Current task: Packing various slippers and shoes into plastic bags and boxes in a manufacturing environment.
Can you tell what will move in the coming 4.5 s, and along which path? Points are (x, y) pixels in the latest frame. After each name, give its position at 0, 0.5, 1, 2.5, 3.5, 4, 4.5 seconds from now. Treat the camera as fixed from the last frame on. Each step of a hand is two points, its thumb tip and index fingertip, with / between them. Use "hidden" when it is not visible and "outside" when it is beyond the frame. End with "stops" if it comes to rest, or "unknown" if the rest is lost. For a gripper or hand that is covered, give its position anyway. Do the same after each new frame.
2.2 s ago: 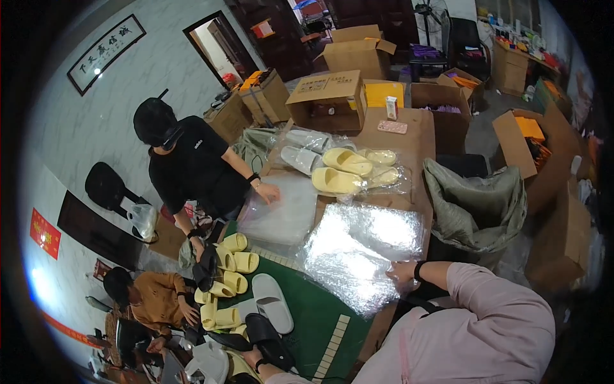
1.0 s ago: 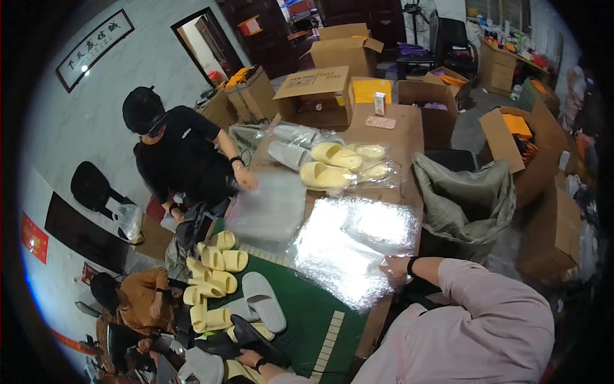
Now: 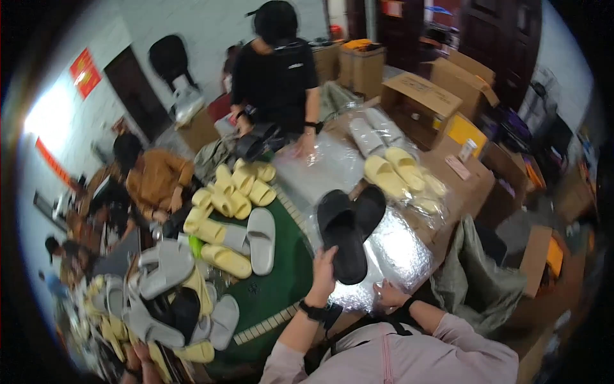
black slipper: (342, 237) (365, 231) stops
black slipper: (366, 213) (389, 228) stops
light grey slipper: (152, 324) (152, 324) (146, 331) (165, 319) (188, 275) stops
light grey slipper: (165, 269) (165, 269) (165, 269) (191, 255) (205, 223) stops
black ribbed slipper: (182, 312) (182, 312) (182, 312) (226, 310) (262, 242) stops
yellow slipper: (199, 290) (199, 290) (199, 290) (224, 273) (266, 198) (267, 204) (267, 204)
light grey slipper: hidden hidden hidden (154, 315) (154, 315) (170, 324) (195, 327)
left hand: (332, 250)/(334, 246) (304, 291)/(291, 289) (185, 337)/(178, 348) (210, 335)/(207, 334) (228, 294)/(213, 293) (175, 326)/(169, 332) (196, 331)/(196, 335)
right hand: (377, 302)/(374, 285) (372, 294)/(376, 289) (305, 301)/(304, 292) (231, 284)/(230, 261) (265, 224)/(267, 210) (227, 316)/(223, 294) (230, 308)/(234, 309)

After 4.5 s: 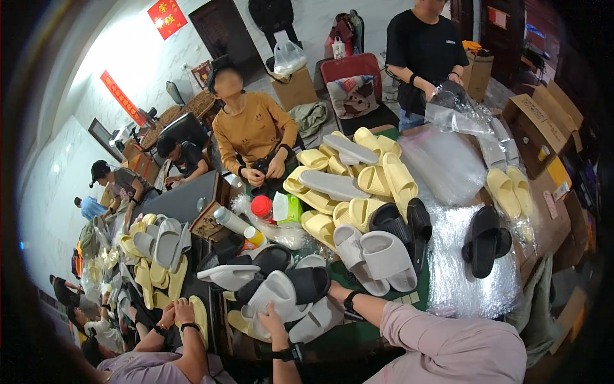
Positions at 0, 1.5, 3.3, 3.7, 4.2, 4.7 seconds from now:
black slipper with size sticker: hidden (321, 252) (398, 187) (389, 195) (393, 200) (390, 195)
black slipper: hidden (275, 265) (338, 149) (347, 188) (336, 185) (336, 185)
yellow slipper: (245, 324) (245, 324) (338, 274) (369, 265) stops
light grey slipper: (317, 321) (317, 321) (322, 242) (339, 252) (324, 264) (324, 264)
light grey slipper: (272, 298) (378, 199) hidden hidden hidden hidden
left hand: (269, 302)/(264, 304) (285, 288)/(259, 294) (330, 273)/(316, 258) (373, 269)/(368, 265) (382, 277)/(372, 267) (384, 288)/(371, 279)
right hand: (316, 283)/(316, 285) (381, 204)/(373, 190) (357, 119)/(350, 111) (354, 162)/(344, 151) (379, 165)/(395, 149) (413, 203)/(428, 182)

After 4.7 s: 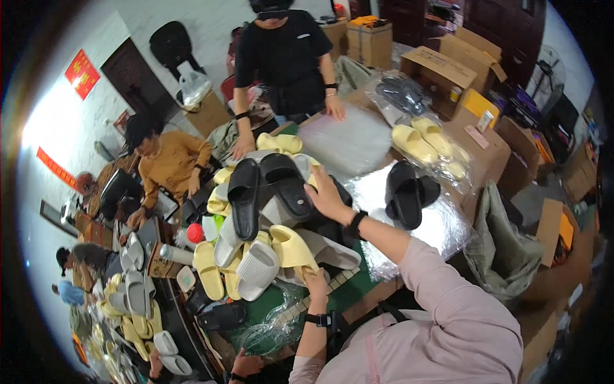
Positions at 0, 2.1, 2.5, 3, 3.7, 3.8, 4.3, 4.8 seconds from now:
black slipper: (404, 194) (408, 210) (398, 219) stops
black slipper: (426, 192) (436, 179) (426, 206) stops
left hand: (321, 270)/(308, 266) (423, 231)/(404, 221) (398, 226)/(374, 219) (346, 215)/(331, 201) (345, 222)/(330, 207) (346, 221)/(331, 204) (352, 216)/(332, 202) (329, 194)/(299, 200)
right hand: (307, 187)/(315, 164) (435, 201)/(433, 192) (438, 215)/(442, 201) (409, 228)/(409, 215) (412, 233)/(412, 223) stops

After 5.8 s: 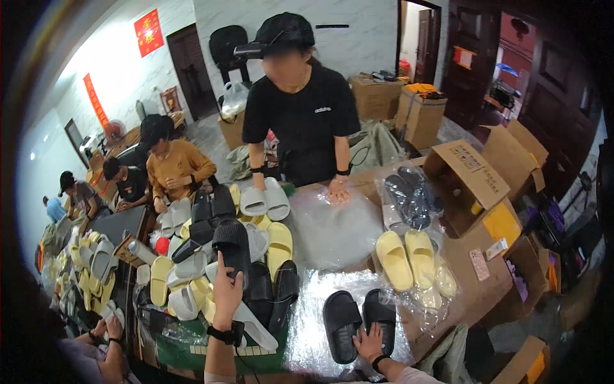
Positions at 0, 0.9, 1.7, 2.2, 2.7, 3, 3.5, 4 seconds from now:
black slipper: (342, 325) (344, 329) (346, 327) (350, 327) (319, 373) (325, 371) (361, 369) outside
black slipper: (380, 321) (383, 322) (381, 315) (380, 318) (327, 347) (337, 344) (368, 345) (373, 372)
clear plastic bag: hidden hidden hidden hidden hidden hidden (356, 323) (366, 335)
left hand: (240, 277)/(217, 252) (337, 362)/(331, 344) (288, 315)/(273, 301) (286, 315)/(271, 299) (303, 378)/(304, 371) (323, 366)/(325, 358) (342, 362)/(344, 353) (346, 347)/(342, 347)
right hand: (354, 337)/(362, 326) (350, 336)/(358, 322) (355, 330)/(357, 317) (356, 326)/(364, 317) (342, 364)/(336, 358) (345, 364)/(338, 359) (379, 364)/(373, 354) (395, 383)/(382, 379)

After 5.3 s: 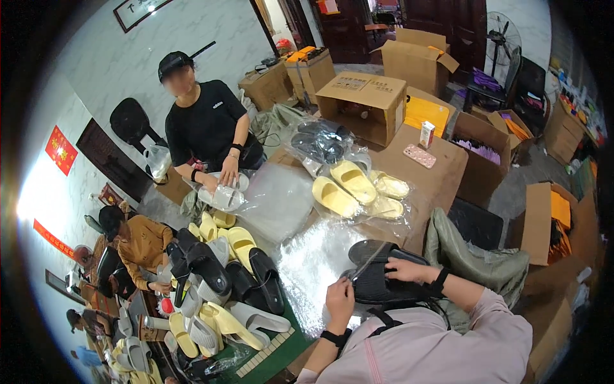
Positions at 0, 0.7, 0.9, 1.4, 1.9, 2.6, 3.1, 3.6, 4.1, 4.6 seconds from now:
black slipper: (379, 285) (333, 282) (327, 285) (312, 295) (339, 304) (327, 314) (325, 198) (342, 192) stops
black slipper: (379, 255) (358, 258) (351, 259) (329, 271) (348, 282) (347, 284) (352, 184) (363, 180) stops
clear plastic bag: (336, 264) (336, 271) (332, 269) (328, 282) (347, 292) (347, 298) (339, 192) (353, 188) stops
left hand: (350, 285)/(349, 283) (366, 295)/(366, 291) (374, 298)/(375, 293) (322, 289)/(322, 291) (316, 300)/(315, 303) (363, 310)/(361, 308) (366, 311)/(365, 302) (276, 311)/(258, 300) (208, 301)/(189, 300) (227, 309)/(208, 305)
right hand: (385, 278)/(383, 272) (353, 287)/(353, 280) (343, 283)/(340, 275) (356, 289)/(353, 273) (359, 287)/(353, 268) (368, 283)/(357, 271) (365, 207)/(365, 185) (381, 225)/(393, 203) (343, 310)/(335, 291) (351, 302)/(349, 280)

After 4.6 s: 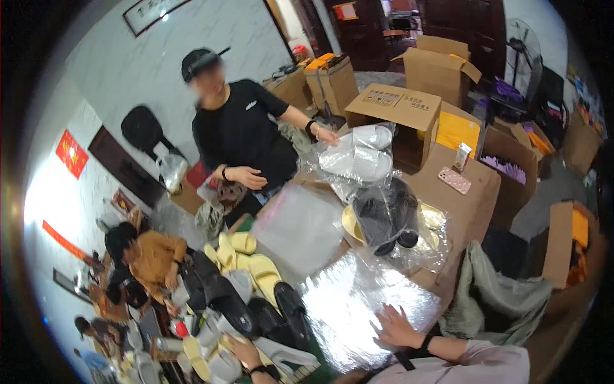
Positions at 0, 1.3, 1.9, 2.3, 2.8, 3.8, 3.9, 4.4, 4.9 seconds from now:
black slipper with size sticker: hidden (233, 301) (226, 298) (329, 307) (356, 313) (368, 299) (369, 301) (372, 297) (373, 318)
black slipper: hidden (193, 313) (190, 312) (285, 338) (327, 346) (327, 346) (327, 346) (329, 336) (337, 357)
left hand: (245, 337)/(225, 333) (259, 354)/(246, 352) (248, 318)/(243, 314) (347, 351)/(333, 347) (380, 342)/(369, 338) (390, 353)/(391, 344) (388, 359)/(392, 345) (386, 361)/(390, 349) (377, 346)/(369, 332)
right hand: (378, 335)/(377, 314) (388, 328)/(386, 318) (384, 336)/(390, 316) (389, 328)/(389, 318) (369, 320)/(365, 301) (378, 308)/(379, 286) (372, 318)/(365, 303) (352, 318)/(354, 308) (378, 318)/(371, 316)

